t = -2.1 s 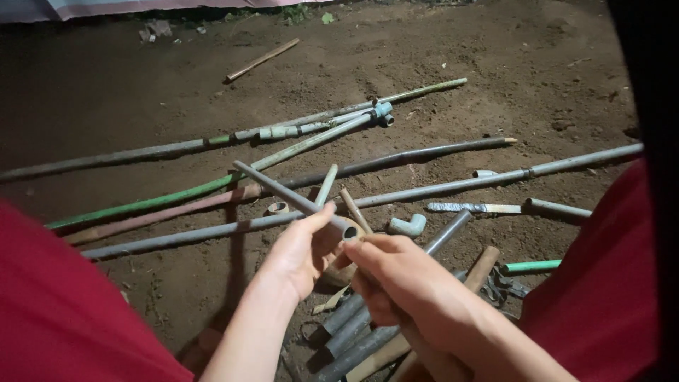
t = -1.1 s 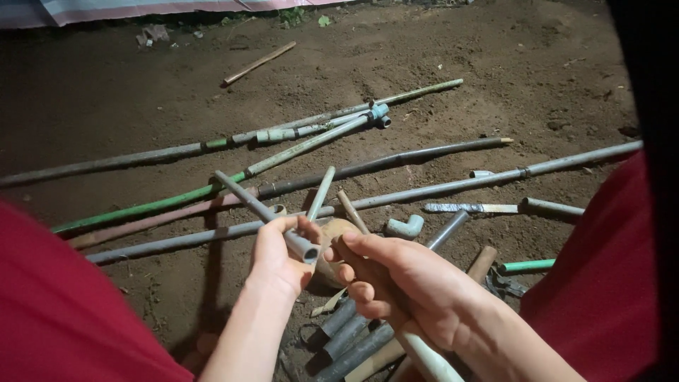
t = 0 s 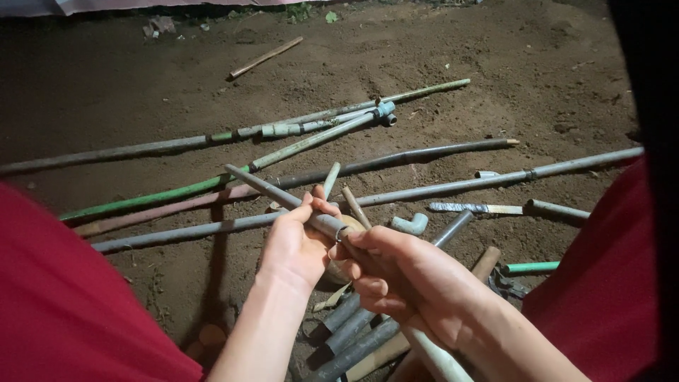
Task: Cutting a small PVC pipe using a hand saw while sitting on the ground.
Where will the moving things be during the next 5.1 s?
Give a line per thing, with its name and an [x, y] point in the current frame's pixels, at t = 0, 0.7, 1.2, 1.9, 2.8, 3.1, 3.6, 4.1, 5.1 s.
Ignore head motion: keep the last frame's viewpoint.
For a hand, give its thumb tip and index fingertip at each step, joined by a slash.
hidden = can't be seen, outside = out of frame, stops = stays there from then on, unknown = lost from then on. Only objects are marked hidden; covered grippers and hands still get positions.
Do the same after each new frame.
gray PVC pipe: [283, 197] [260, 178] [262, 200] [266, 196] [284, 206] [281, 205] [277, 204] [277, 206] [281, 214]
brownish pipe with pale sleeve: [410, 316] [405, 340] [402, 353] hidden [399, 345] [402, 351] [398, 346] [401, 340] [384, 327]
left hand: [306, 197]/[319, 189] [296, 199]/[308, 207] [300, 223]/[322, 228] [294, 213]/[322, 230] [309, 209]/[317, 215] [309, 206]/[318, 216] [306, 207]/[317, 207] [304, 208]/[312, 208] [315, 226]/[321, 225]
right hand: [359, 239]/[344, 255] [346, 256]/[343, 290] [339, 264]/[340, 301] [334, 264]/[340, 293] [340, 264]/[341, 293] [343, 272]/[337, 299] [339, 265]/[326, 295] [342, 263]/[328, 291] [351, 271]/[339, 298]

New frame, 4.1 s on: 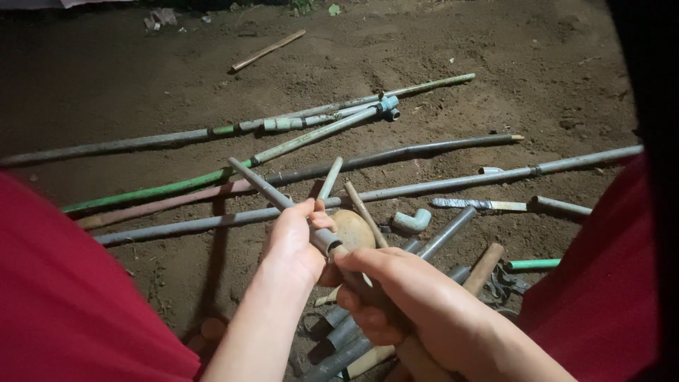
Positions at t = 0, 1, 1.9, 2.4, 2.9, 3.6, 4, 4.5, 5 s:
gray PVC pipe: [280, 199] [282, 206] [281, 204] [282, 203] [288, 199] [280, 190] [299, 174] [305, 187] [283, 202]
brownish pipe with pale sleeve: [404, 334] [387, 321] [371, 301] [367, 307] [369, 302] hidden hidden [409, 337] [413, 324]
left hand: [307, 202]/[315, 203] [318, 221]/[324, 220] [303, 210]/[315, 213] [285, 206]/[309, 209] [299, 207]/[319, 215] [301, 203]/[322, 215] [317, 193]/[334, 212] [315, 193]/[332, 200] [298, 204]/[310, 206]
right hand: [346, 257]/[331, 285] [354, 265]/[342, 292] [352, 264]/[336, 302] [345, 269]/[337, 296] [350, 259]/[330, 293] [347, 267]/[345, 295] [351, 268]/[342, 289] [355, 256]/[354, 281] [360, 249]/[363, 274]

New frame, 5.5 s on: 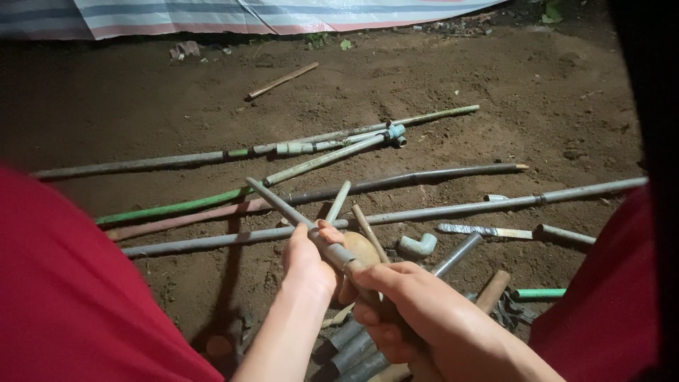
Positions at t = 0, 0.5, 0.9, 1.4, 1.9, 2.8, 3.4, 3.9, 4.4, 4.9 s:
gray PVC pipe: [297, 219] [288, 213] [288, 213] [293, 193] [263, 231] [268, 219] stops
pale green PVC pipe: [332, 214] [332, 214] [332, 214] [332, 214] [332, 214] [332, 214] [343, 215] [371, 214] stops
brownish pipe with pale sleeve: [413, 345] [378, 329] [353, 291] [356, 287] [382, 317] [386, 313] [422, 350] [433, 348] [447, 334] [449, 339]
left hand: [299, 223]/[317, 222] [289, 221]/[314, 230] [293, 218]/[311, 226] [302, 205]/[316, 205] [279, 239]/[293, 239] [278, 303]/[257, 302] [325, 230]/[332, 237] [347, 213]/[357, 216] [357, 216]/[373, 222] [360, 220]/[377, 228]
right hand: [360, 271]/[348, 301] [348, 284]/[334, 311] [349, 299]/[351, 326] [350, 287]/[348, 309] [359, 276]/[351, 309] [365, 286]/[354, 316] [363, 280]/[357, 303] [371, 268]/[361, 292] [385, 251]/[388, 284] [386, 251]/[385, 279]

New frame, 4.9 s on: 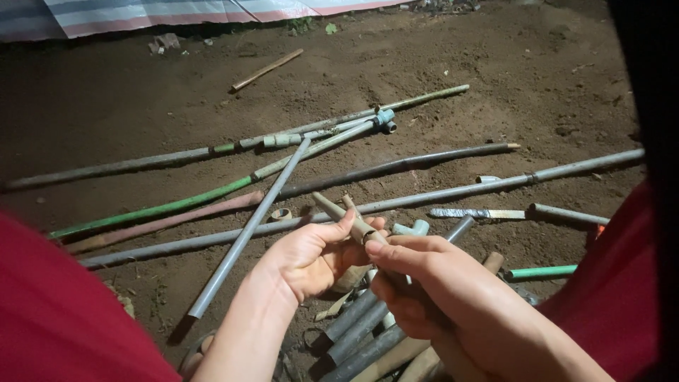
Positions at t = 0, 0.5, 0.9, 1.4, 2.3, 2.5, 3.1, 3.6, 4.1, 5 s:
pale green PVC pipe: [345, 218] [311, 208] [313, 211] [313, 202] [294, 192] [286, 187] [325, 155] [324, 148] [336, 141] [426, 194]
brownish pipe with pale sleeve: [442, 333] [440, 338] [440, 346] [441, 319] [429, 343] [435, 345] [434, 346] [434, 342] [440, 344] [466, 312]
left hand: [351, 215]/[369, 222] [340, 210]/[352, 214] [337, 210]/[350, 218] [341, 193]/[352, 211] [337, 217]/[341, 212] [338, 233]/[326, 224] [317, 240]/[323, 238] [319, 259]/[337, 249] [319, 259]/[336, 249] [335, 246]/[319, 252]
right hand: [377, 246]/[377, 275] [370, 253]/[361, 279] [364, 253]/[363, 286] [388, 233]/[376, 261] [368, 258]/[347, 287] [369, 256]/[352, 284] [364, 265]/[362, 270] [363, 265]/[369, 260] [357, 264]/[366, 252] [424, 189]/[409, 243]

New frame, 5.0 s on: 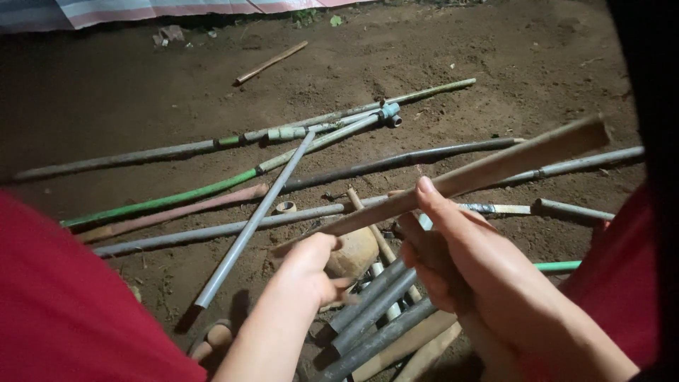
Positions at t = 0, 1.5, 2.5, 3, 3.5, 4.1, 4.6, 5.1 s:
pale green PVC pipe: [430, 189] [315, 236] [285, 189] [278, 185] [269, 185] stops
brownish pipe with pale sleeve: [467, 308] [412, 340] [417, 348] [418, 350] [427, 320] [399, 320] [410, 333] [417, 344]
left hand: [336, 243]/[319, 249] [326, 223]/[332, 228] [316, 200]/[322, 204] [311, 197]/[320, 200] [301, 188]/[300, 189] [299, 185]/[295, 187] [304, 193]/[306, 196] [302, 197]/[312, 200]
right hand: [426, 185]/[410, 239] [363, 282]/[348, 314] [350, 256]/[338, 287] [346, 257]/[344, 290] [402, 217]/[360, 273] [359, 249]/[337, 263] [348, 253]/[335, 274] [347, 260]/[365, 288]

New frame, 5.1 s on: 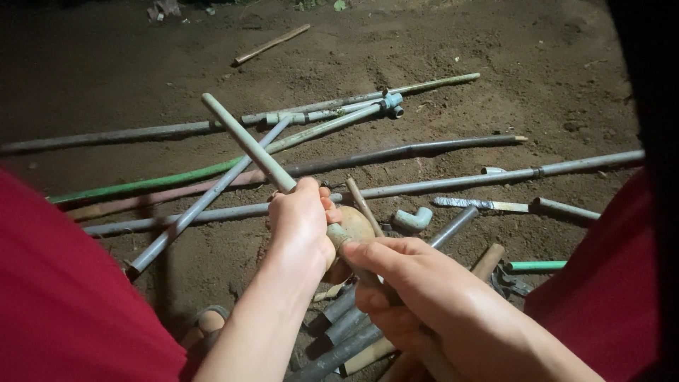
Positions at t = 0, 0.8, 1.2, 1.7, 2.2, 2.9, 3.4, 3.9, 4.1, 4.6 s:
pale green PVC pipe: [274, 170] [270, 169] [274, 165] [282, 169] [286, 165] [282, 162] [286, 159] [279, 162] stops
brownish pipe with pale sleeve: [422, 337] [400, 338] [406, 344] [437, 324] [440, 335] [436, 334] [425, 337] [423, 339] [424, 340] [402, 351]
left hand: [305, 184]/[316, 188] [304, 186]/[314, 191] [308, 184]/[316, 190] [314, 175]/[323, 180] [320, 176]/[327, 182] [314, 172]/[325, 184] [319, 171]/[330, 181] [316, 178]/[325, 186] stops
right hand: [352, 250]/[370, 279] [339, 257]/[343, 289] [340, 260]/[342, 283] [376, 237]/[354, 274] [383, 236]/[368, 262] [380, 237]/[371, 264] [359, 249]/[371, 282] [350, 247]/[342, 286] [352, 255]/[349, 293] [338, 274]/[342, 303]

